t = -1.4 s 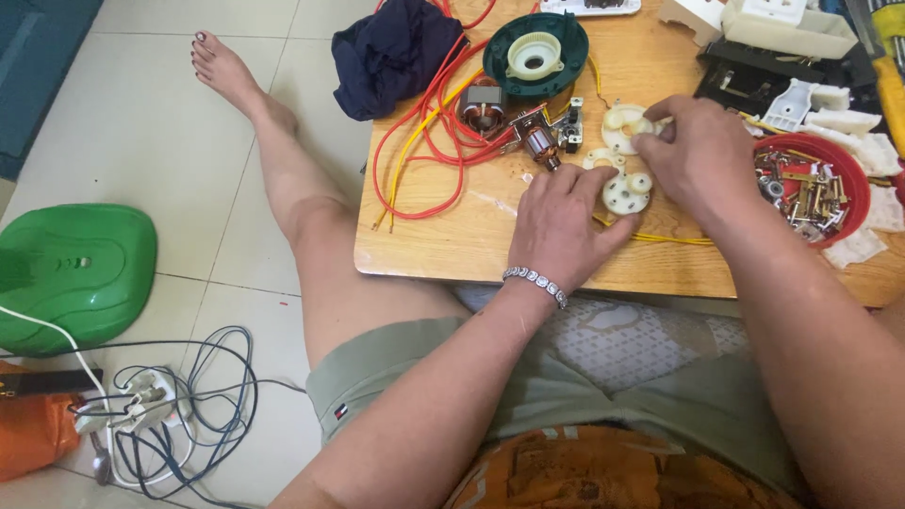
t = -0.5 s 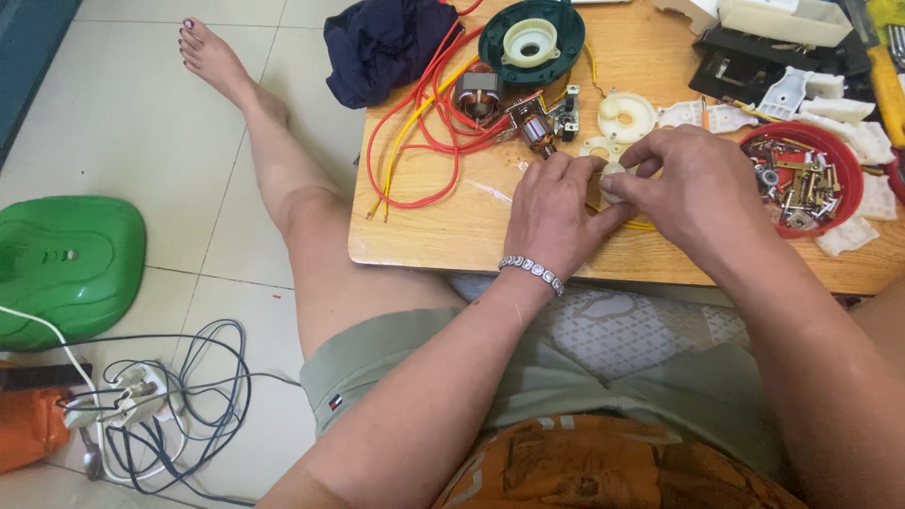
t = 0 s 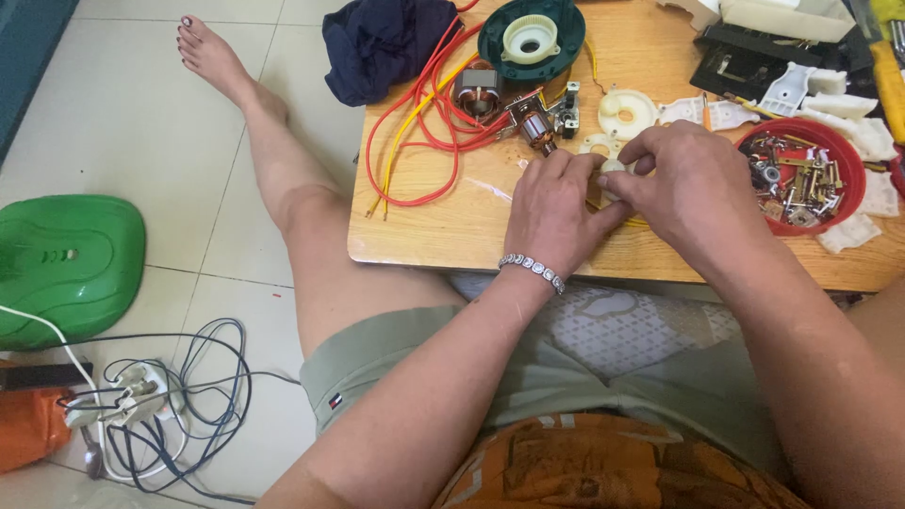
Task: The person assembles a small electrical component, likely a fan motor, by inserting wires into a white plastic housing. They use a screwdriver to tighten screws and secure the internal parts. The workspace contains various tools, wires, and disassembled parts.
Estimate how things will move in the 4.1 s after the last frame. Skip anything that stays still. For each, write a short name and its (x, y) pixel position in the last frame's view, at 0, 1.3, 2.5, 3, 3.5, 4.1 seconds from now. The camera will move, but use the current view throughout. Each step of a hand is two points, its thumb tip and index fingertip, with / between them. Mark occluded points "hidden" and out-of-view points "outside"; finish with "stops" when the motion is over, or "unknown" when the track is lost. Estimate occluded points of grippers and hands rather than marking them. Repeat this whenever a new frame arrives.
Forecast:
small white gear: (611, 105) (612, 97) (644, 188) stops
left hand: (628, 202)/(598, 162) (638, 210)/(604, 144) (633, 207)/(609, 164) stops
right hand: (617, 182)/(634, 164) (611, 111)/(634, 97) (651, 206)/(660, 185) (647, 207)/(657, 184) (652, 205)/(659, 188) (672, 203)/(677, 194)

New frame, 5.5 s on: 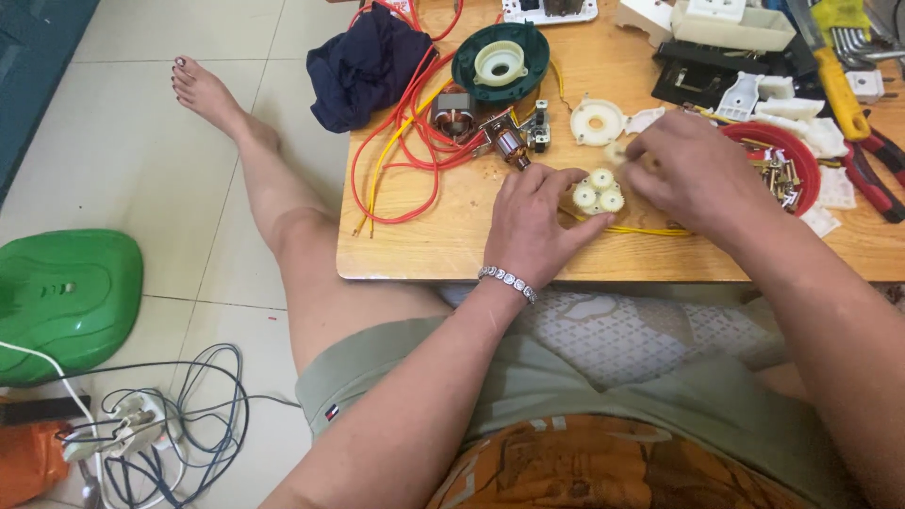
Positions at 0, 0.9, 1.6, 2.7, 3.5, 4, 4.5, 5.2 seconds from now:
white ring-shaped cover plate: (619, 151) (625, 175) (604, 187) (603, 192) (604, 189) (604, 189) (602, 190) (598, 183)
left hand: (607, 217)/(582, 178) (600, 220)/(577, 179) (600, 219)/(579, 180) (604, 222)/(581, 181) (619, 233)/(589, 167) (609, 214)/(589, 170) (607, 216)/(587, 173) (597, 210)/(585, 158)
right hand: (630, 173)/(641, 157) (650, 176)/(640, 174) (633, 186)/(623, 183) (627, 189)/(639, 193) (626, 187)/(643, 193) (630, 183)/(639, 185) (632, 185)/(632, 192) (619, 183)/(611, 182)

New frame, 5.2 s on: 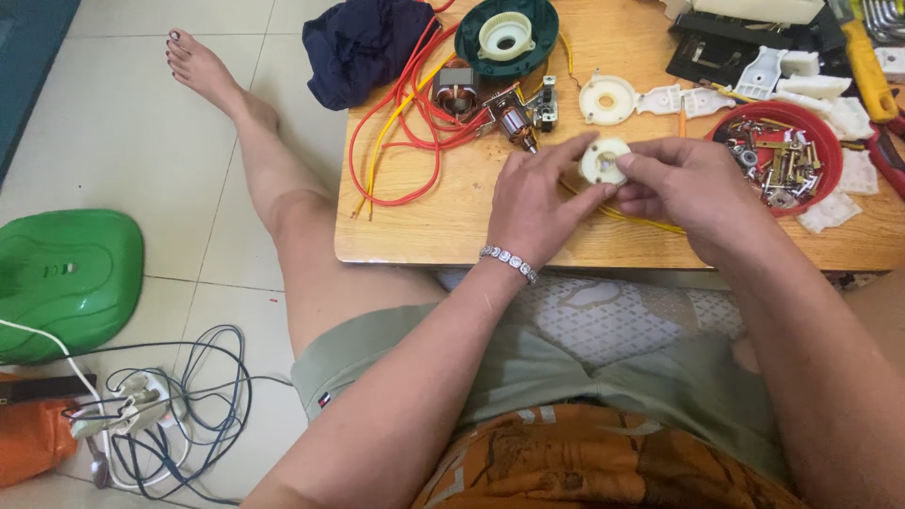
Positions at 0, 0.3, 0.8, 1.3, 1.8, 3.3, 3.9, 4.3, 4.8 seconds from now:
white plastic gear carrier: (605, 165) (612, 142) (604, 139) (605, 141) (606, 128) (632, 133) (634, 127) (625, 135) (603, 129)
white ring-shaped cover plate: (607, 161) (615, 137) (604, 136) (606, 139) (607, 127) (633, 132) (634, 126) (626, 135) (604, 129)
red round tray of screws: (776, 157) (776, 157) (776, 157) (776, 157) (776, 157) (776, 157) (776, 157) (758, 151) (679, 147)
left hand: (605, 190)/(593, 135) (607, 157)/(575, 118) (588, 146)/(585, 125) (590, 149)/(587, 128) (599, 140)/(588, 111) (627, 134)/(604, 121) (630, 131)/(610, 110) (626, 145)/(617, 114) (605, 138)/(588, 109)
right hand: (629, 162)/(621, 160) (638, 142)/(629, 128) (630, 144)/(621, 124) (630, 145)/(623, 119) (634, 134)/(622, 115) (648, 142)/(651, 130) (666, 144)/(668, 121) (810, 164)/(842, 158) (757, 131)/(744, 103)

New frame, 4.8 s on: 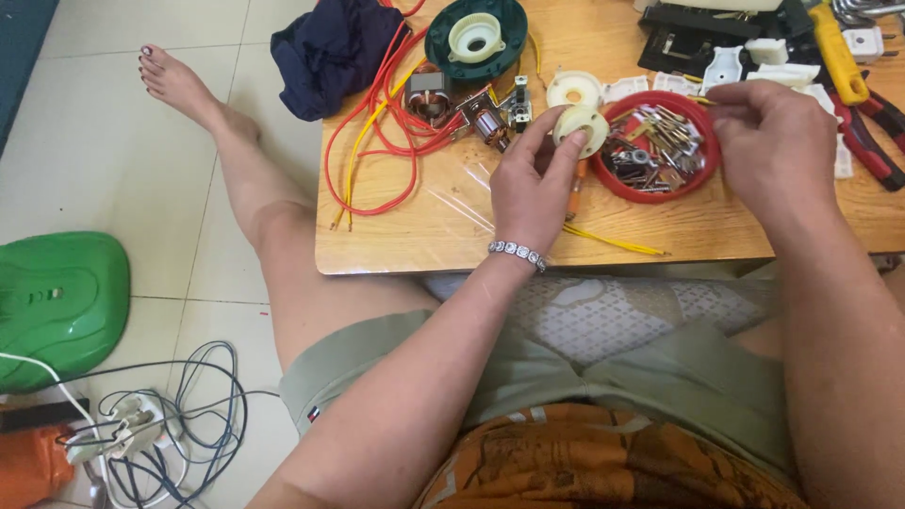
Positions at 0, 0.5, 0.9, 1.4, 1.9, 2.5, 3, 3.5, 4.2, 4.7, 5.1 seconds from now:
red round tray of screws: (656, 146) (645, 144) (663, 163) (639, 164) stops
right hand: (731, 127)/(717, 100) (705, 147)/(709, 138) (716, 105)/(703, 87) (657, 140)/(675, 129) (688, 127)/(702, 126) (671, 143)/(661, 135) (673, 142)/(671, 129) (678, 139)/(687, 127) (654, 133)/(648, 116) (699, 136)/(676, 137) (698, 136)/(674, 135)

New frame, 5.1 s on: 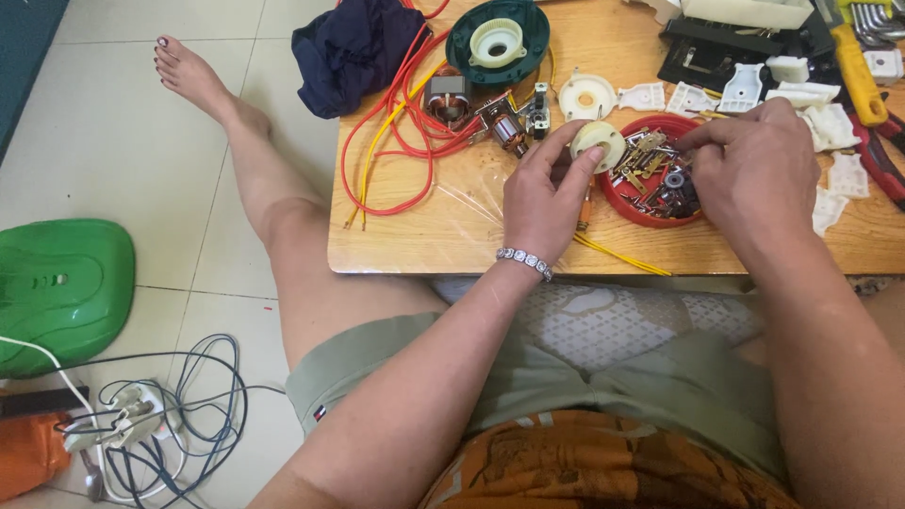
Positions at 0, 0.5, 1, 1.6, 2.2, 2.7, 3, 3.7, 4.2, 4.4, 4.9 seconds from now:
right hand: (713, 147)/(689, 145) (683, 138)/(688, 138) (688, 144)/(688, 136) (682, 144)/(691, 139) (670, 134)/(690, 144) (622, 136)/(636, 135) (613, 139)/(633, 136) (618, 136)/(621, 126) (616, 131)/(615, 128) (619, 123)/(609, 122) (610, 131)/(607, 125)

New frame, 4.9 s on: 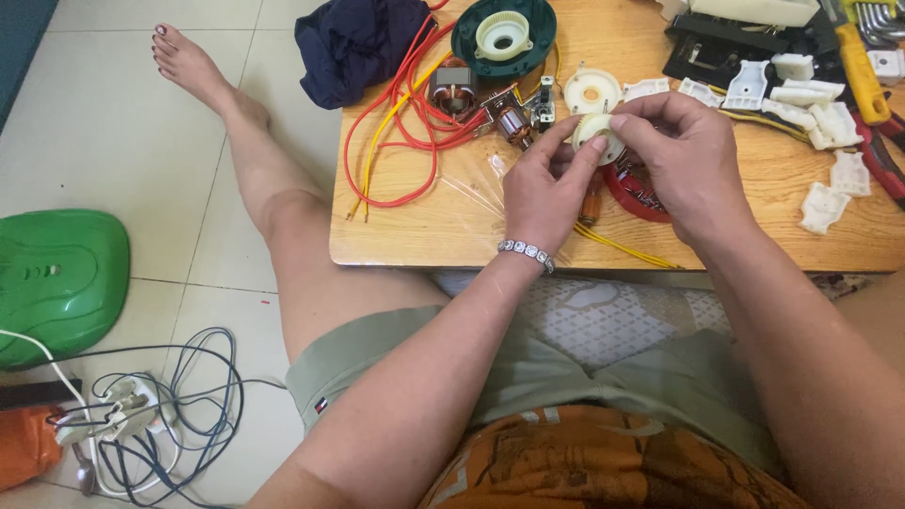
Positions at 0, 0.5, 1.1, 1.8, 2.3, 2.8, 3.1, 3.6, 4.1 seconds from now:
white plastic gear carrier: (598, 140) (580, 121) (610, 126) (612, 120) (610, 121) (610, 131) (611, 131) (610, 135) (607, 127)
white ring-shaped cover plate: (598, 140) (580, 121) (611, 129) (614, 125) (610, 121) (610, 132) (611, 133) (610, 138) (607, 129)
small metal screw: (609, 123) (587, 100) (613, 107) (617, 102) (608, 101) (611, 101) (612, 99) hidden hidden
left hand: (598, 148)/(581, 123) (577, 127)/(558, 110) (608, 140)/(596, 109) (611, 135)/(604, 99) (601, 125)/(597, 101) (603, 127)/(598, 111) (602, 123)/(601, 115) (601, 132)/(598, 118) (587, 123)/(590, 116)
right hand: (620, 124)/(616, 118) (613, 121)/(611, 105) (635, 130)/(629, 112) (637, 120)/(622, 102) (630, 125)/(616, 105) (628, 135)/(614, 114) (629, 137)/(616, 112) (630, 142)/(620, 111) (630, 134)/(622, 110)

